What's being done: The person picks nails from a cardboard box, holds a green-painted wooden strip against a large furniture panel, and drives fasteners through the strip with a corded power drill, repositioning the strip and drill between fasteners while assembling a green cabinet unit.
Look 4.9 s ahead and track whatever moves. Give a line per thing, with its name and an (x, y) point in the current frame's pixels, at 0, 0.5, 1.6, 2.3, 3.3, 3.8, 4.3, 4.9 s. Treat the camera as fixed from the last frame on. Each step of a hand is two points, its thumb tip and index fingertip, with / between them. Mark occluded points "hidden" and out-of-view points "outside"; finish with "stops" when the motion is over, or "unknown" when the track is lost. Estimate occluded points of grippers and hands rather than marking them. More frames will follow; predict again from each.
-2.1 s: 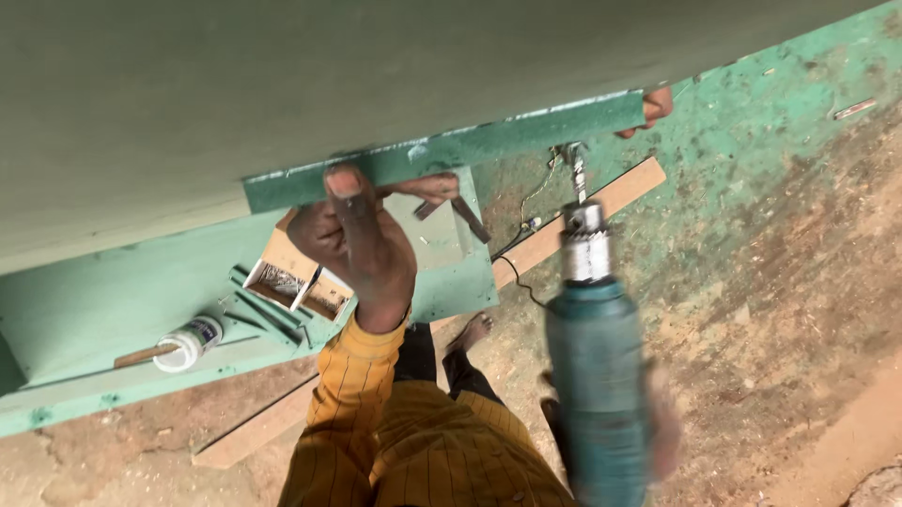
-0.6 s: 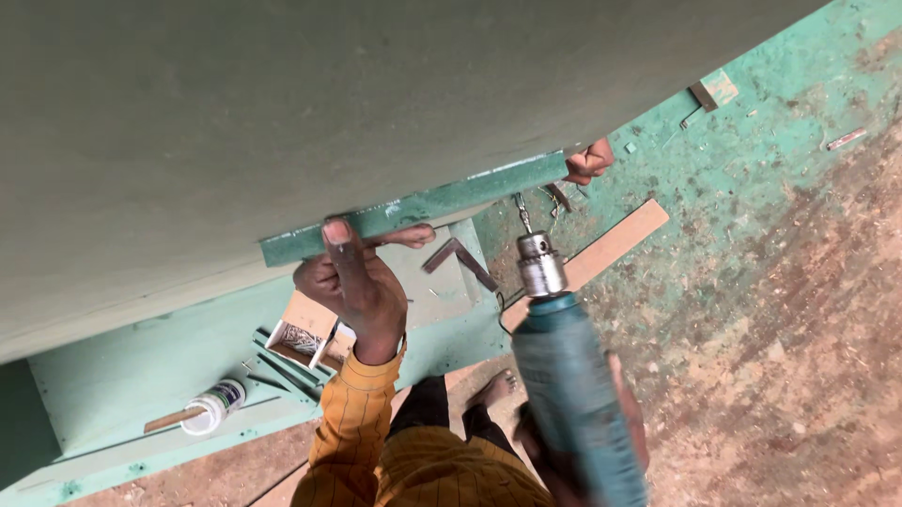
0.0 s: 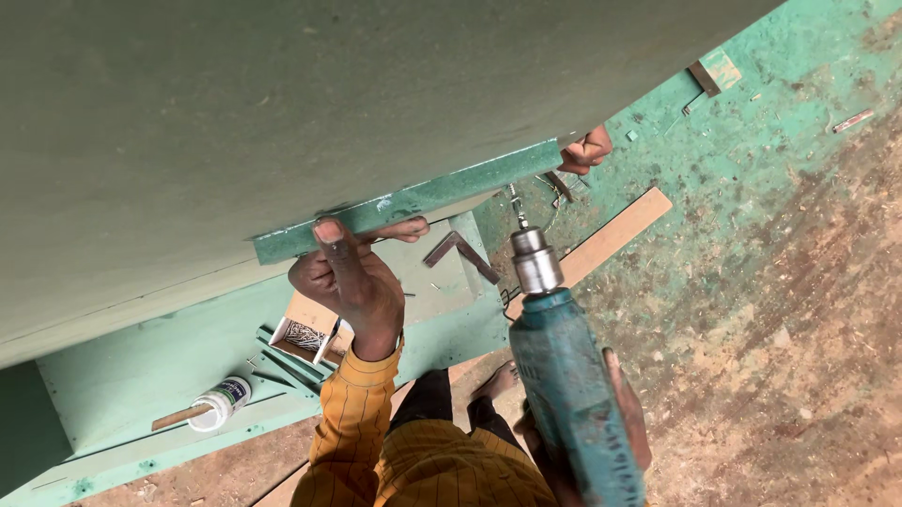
teal corded power drill: (567, 373) (573, 375) (571, 364) (600, 379) outside outside outside outside
green-painted wooden strip: (409, 201) (405, 201) (403, 200) (405, 191) (443, 352) (443, 352) hidden hidden
left hand: (326, 232)/(361, 268) (325, 227)/(372, 249) (327, 218)/(387, 238) (321, 217)/(374, 231) (650, 475)/(667, 502) (535, 442)/(528, 488) (349, 484)/outside outside
right hand: (527, 429)/(612, 361) (528, 437)/(620, 363) (525, 422)/(614, 346) (554, 436)/(650, 371) outside outside outside outside

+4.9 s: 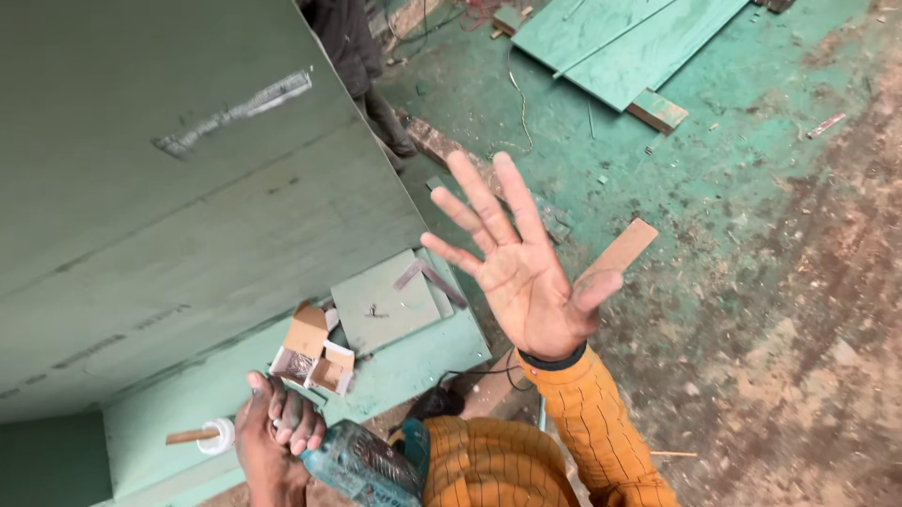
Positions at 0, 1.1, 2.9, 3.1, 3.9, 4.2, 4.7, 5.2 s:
teal corded power drill: (364, 463) (361, 483) (368, 438) (376, 443) (373, 441) (359, 439) (346, 420) (327, 409)
left hand: (248, 379)/(275, 413) (241, 402)/(263, 433) (205, 374)/(292, 406) (208, 372)/(291, 401) (267, 379)/(316, 410) (218, 393)/(289, 414) (168, 384)/(264, 382) (146, 363)/(235, 388)
right hand: (621, 279)/(498, 155) (434, 445)/(405, 328) (349, 319)/(346, 299) (414, 414)/(378, 380) (450, 447)/(383, 433) (449, 455)/(386, 448) (439, 450)/(398, 433) (433, 438)/(372, 419)

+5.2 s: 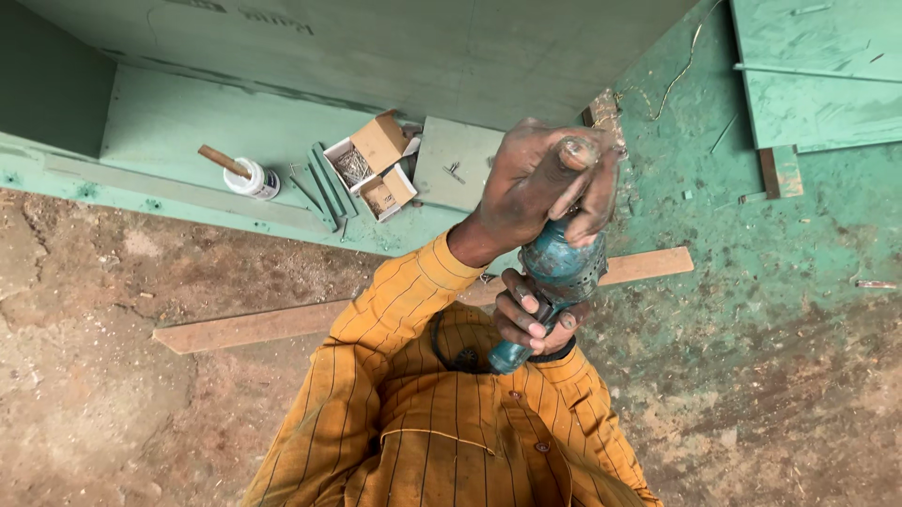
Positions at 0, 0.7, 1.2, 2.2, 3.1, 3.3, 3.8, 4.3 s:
teal corded power drill: (562, 262) (567, 267) (577, 264) (584, 274) (590, 272) (593, 270) (596, 259) (585, 280)
left hand: (581, 153)/(560, 208) (592, 159)/(563, 216) (559, 117)/(592, 169) (559, 189)/(575, 223) (588, 184)/(604, 213) (596, 180)/(611, 210) (589, 158)/(601, 189) (617, 258)/(614, 242)
right hand: (568, 324)/(532, 281) (574, 324)/(538, 290) (577, 339)/(547, 307) (590, 327)/(559, 309) (585, 325)/(564, 291) (590, 329)/(566, 299) (593, 321)/(566, 281) (592, 324)/(565, 295)

